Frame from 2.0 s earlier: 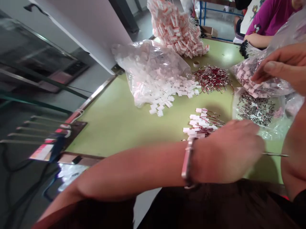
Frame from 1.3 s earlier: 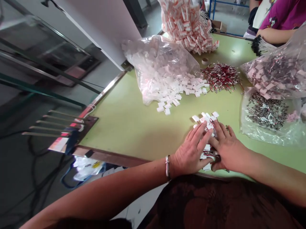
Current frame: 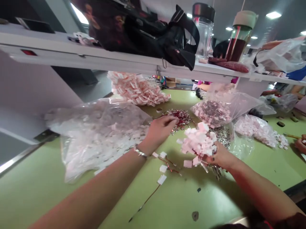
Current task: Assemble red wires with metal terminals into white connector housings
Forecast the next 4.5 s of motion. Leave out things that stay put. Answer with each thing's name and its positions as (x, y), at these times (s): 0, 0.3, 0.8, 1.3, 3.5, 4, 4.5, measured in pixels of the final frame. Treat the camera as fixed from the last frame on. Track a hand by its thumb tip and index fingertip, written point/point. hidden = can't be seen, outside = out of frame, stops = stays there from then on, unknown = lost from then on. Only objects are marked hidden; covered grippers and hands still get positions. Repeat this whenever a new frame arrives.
bundle of red wires with white connectors: (201, 145) (247, 128) (252, 87) (241, 107) hidden hidden hidden
clear plastic bag of assembled connectors: (221, 109) (236, 103) (211, 109) (216, 111) (214, 107) stops
few red wires with white connectors: (163, 170) (163, 170) (163, 170) (163, 170) (163, 170) (163, 170) (179, 185)
left hand: (176, 121)/(179, 122) (226, 107)/(231, 90) (222, 124)/(233, 122) (219, 109)/(215, 106) (208, 82)/(214, 90) (170, 159)/(175, 144) (185, 189)/(184, 177)
right hand: (202, 162)/(202, 153) (240, 140)/(242, 142) (245, 103)/(245, 96) (237, 116)/(237, 111) unknown

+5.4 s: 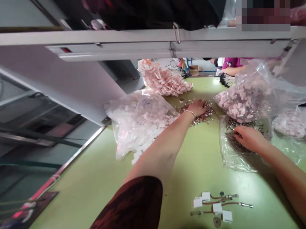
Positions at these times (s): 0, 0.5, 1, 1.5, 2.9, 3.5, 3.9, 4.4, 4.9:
pile of red wires: (200, 112) (201, 128) stops
red wire with metal terminals: hidden hidden hidden hidden (214, 167) (219, 165) (216, 166) (216, 174) (210, 179)
left hand: (208, 105)/(206, 101) (212, 121)/(209, 113) (188, 105)/(183, 105) (187, 97)/(188, 98) (217, 152)/(216, 157) (216, 153)/(215, 157) (215, 154)/(215, 160) (214, 159)/(213, 161) (203, 140)/(205, 142)
right hand: (236, 134)/(236, 136) (237, 135)/(237, 136) (236, 135)/(231, 134) (240, 128)/(234, 126) (219, 152)/(219, 152) (222, 151)/(221, 150) (221, 153)/(221, 154) (220, 167)/(220, 171) (235, 145)/(236, 146)

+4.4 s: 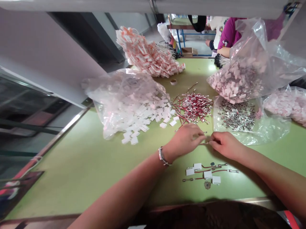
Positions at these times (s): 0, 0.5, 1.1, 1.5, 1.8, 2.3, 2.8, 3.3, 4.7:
red wire with metal terminals: (205, 142) (199, 147) stops
red wire with metal terminals: hidden (191, 118) (198, 135) (196, 134) (200, 139) (196, 152) stops
red wire with metal terminals: hidden hidden hidden hidden hidden (181, 140) (195, 135) (198, 126) (200, 138)
left hand: (205, 136)/(204, 138) (194, 117)/(196, 119) (208, 134)/(208, 139) (206, 132)/(207, 136) (204, 135)/(207, 137) (174, 139)/(173, 143) (198, 135)/(199, 138) (203, 125)/(206, 127) (206, 128)/(207, 127)
right hand: (210, 143)/(210, 147) (226, 124)/(227, 126) (212, 133)/(211, 135) (213, 133)/(211, 136) (211, 136)/(215, 144) (223, 125)/(223, 129) (227, 121)/(228, 122) (215, 124)/(217, 124) (211, 139)/(210, 142)

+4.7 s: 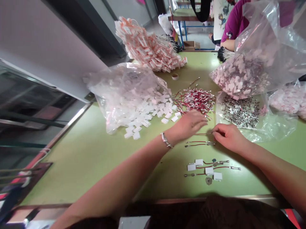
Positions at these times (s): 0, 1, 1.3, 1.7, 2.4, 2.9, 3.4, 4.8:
red wire with metal terminals: (202, 134) (197, 144) stops
red wire with metal terminals: hidden (193, 107) (206, 125) (207, 131) (197, 143) stops
red wire with metal terminals: hidden hidden hidden hidden hidden (200, 115) (205, 122) (200, 135)
left hand: (208, 125)/(209, 124) (197, 109)/(199, 111) (209, 125)/(206, 134) (207, 133)/(208, 136) (192, 115)/(190, 114) (204, 115)/(203, 117) (208, 122)/(210, 125) (195, 113)/(197, 115)
right hand: (213, 135)/(212, 139) (227, 116)/(227, 118) (217, 123)/(212, 123) (216, 131)/(214, 136) (211, 134)/(211, 138) (224, 124)/(222, 124) (217, 123)/(216, 124) (227, 119)/(228, 120)

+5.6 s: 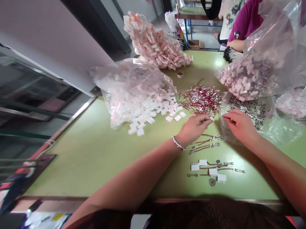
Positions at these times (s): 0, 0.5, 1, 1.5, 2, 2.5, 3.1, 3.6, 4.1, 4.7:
red wire with metal terminals: (207, 121) (212, 130) (202, 139) (202, 139) (202, 139) (202, 139) hidden hidden hidden hidden
red wire with metal terminals: hidden hidden hidden (204, 116) (202, 108) (204, 112) (212, 121) (203, 122) (203, 122) hidden
red wire with metal terminals: hidden hidden hidden hidden hidden hidden hidden (202, 103) (193, 104) (212, 120)
left hand: (210, 121)/(210, 125) (212, 131)/(212, 134) (207, 114)/(201, 117) (204, 117)/(204, 120) (204, 109)/(207, 108) (209, 112)/(208, 115) (214, 122)/(212, 127) (207, 108)/(209, 108) (192, 94)/(196, 105) (213, 123)/(219, 121)
right hand: (226, 118)/(222, 119) (218, 131)/(219, 137) (222, 121)/(225, 129) (236, 116)/(237, 118) (233, 120)/(234, 118) (236, 116)/(231, 115) (220, 124)/(216, 126) (223, 120)/(222, 123) (221, 127)/(219, 130) (220, 121)/(215, 120)

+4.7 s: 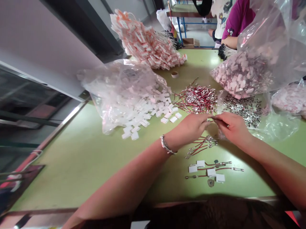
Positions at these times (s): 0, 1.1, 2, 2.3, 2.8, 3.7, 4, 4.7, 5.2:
red wire with metal terminals: (208, 119) (201, 137) hidden hidden hidden hidden hidden hidden hidden
red wire with metal terminals: hidden (200, 116) (208, 126) (204, 137) (202, 139) hidden hidden hidden hidden
red wire with metal terminals: hidden hidden hidden hidden (204, 115) (216, 119) (212, 124) (204, 138) (204, 138)
left hand: (209, 122)/(215, 120) (204, 117)/(204, 122) (206, 122)/(205, 125) (199, 121)/(198, 123) (204, 107)/(204, 107) (210, 119)/(205, 126) (218, 135)/(227, 128) (207, 118)/(210, 115) (210, 119)/(212, 121)
right hand: (216, 120)/(211, 120) (233, 121)/(235, 124) (215, 128)/(217, 133) (216, 132)/(217, 135) (213, 122)/(208, 119) (212, 122)/(216, 129) (209, 126)/(211, 134) (229, 114)/(229, 115) (215, 121)/(213, 123)

